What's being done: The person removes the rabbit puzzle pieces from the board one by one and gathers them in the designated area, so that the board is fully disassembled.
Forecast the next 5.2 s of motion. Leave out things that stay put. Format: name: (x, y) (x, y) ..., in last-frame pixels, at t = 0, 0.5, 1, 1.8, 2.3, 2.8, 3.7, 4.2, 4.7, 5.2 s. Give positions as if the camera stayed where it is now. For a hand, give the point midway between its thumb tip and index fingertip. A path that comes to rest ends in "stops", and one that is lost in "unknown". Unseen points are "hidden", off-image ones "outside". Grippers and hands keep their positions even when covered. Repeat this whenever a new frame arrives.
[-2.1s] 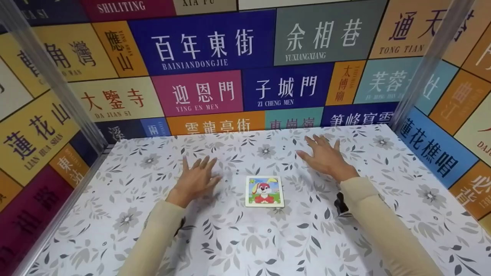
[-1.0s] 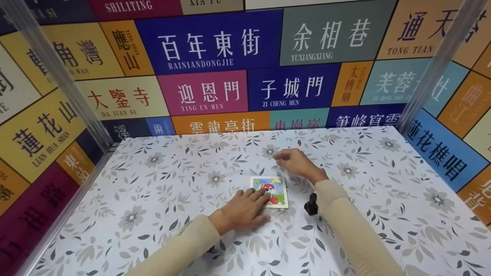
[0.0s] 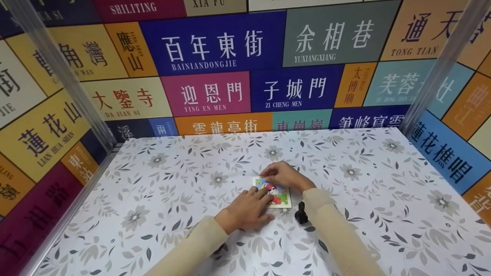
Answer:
blue and green corner puzzle piece: (260, 182) (260, 182) (259, 182) (260, 181) (261, 176) (287, 165) (299, 175) (300, 175) hidden hidden
left hand: (279, 202) (279, 201) (281, 204) (282, 205) (281, 205) (280, 207) (280, 206) (289, 201) (294, 203) (294, 204)
right hand: (268, 174) (270, 176) (270, 174) (267, 173) (269, 167) (294, 157) (307, 167) (301, 159) (283, 166) (275, 174)

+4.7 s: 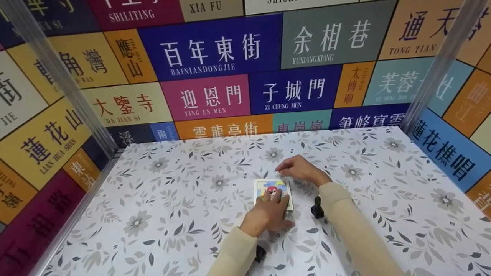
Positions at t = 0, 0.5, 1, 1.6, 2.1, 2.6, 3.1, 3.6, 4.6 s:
right hand: (284, 167) (276, 176) (273, 178) (274, 179) (274, 180) (275, 181) (273, 180) (273, 179) (283, 171)

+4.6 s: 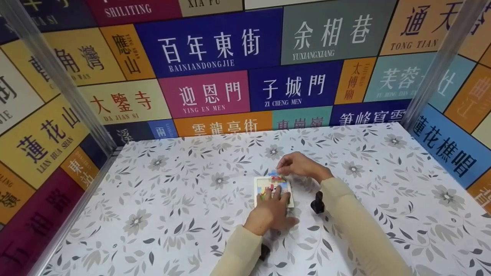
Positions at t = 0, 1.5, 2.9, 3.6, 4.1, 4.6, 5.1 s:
blue and red puzzle piece: (275, 176) (314, 175) stops
right hand: (283, 168) (320, 165) (283, 177) (285, 180) (287, 178) stops

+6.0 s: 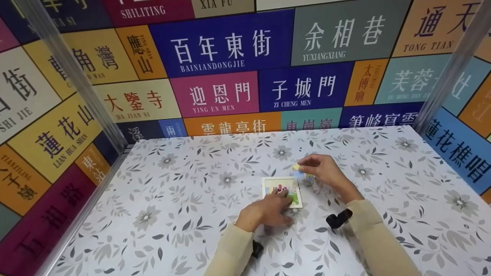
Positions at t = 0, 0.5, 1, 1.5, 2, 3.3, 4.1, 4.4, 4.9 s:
blue and yellow corner puzzle piece: (298, 171) (321, 164) (340, 173) (340, 174) (339, 172) hidden (339, 175) stops
right hand: (304, 163) (327, 155) (344, 164) (344, 166) (342, 162) (312, 164) (280, 176) (279, 181) (280, 183)

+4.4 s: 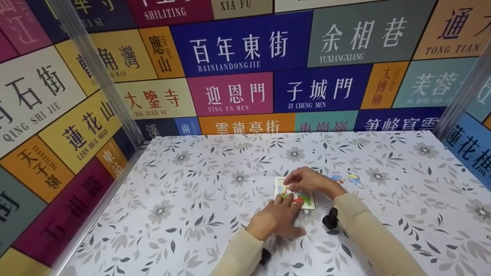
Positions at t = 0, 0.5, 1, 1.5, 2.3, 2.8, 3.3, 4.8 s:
edge puzzle piece with yellow ear: (282, 189) (283, 189) (283, 189) (284, 188) (323, 175) (327, 189) (327, 190) hidden
right hand: (291, 182) (292, 184) (291, 183) (292, 182) (328, 168) (333, 182) (330, 180) (298, 181)

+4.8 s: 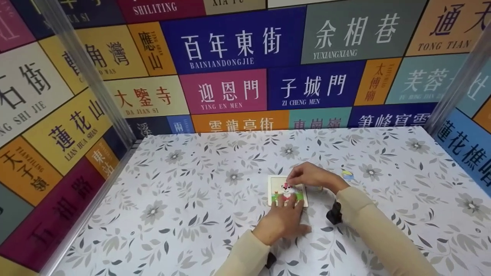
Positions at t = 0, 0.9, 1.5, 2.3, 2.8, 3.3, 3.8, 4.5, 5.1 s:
rabbit face puzzle piece: (287, 189) (287, 189) (287, 189) (288, 188) (291, 182) (322, 180) (337, 186) (337, 188) hidden
left hand: (312, 211) (311, 210) (312, 209) (311, 209) (311, 209) (312, 209) (312, 209) (308, 210) (302, 214)
right hand: (293, 178) (294, 181) (294, 180) (292, 179) (296, 172) (325, 169) (339, 177) (323, 176) (303, 184)

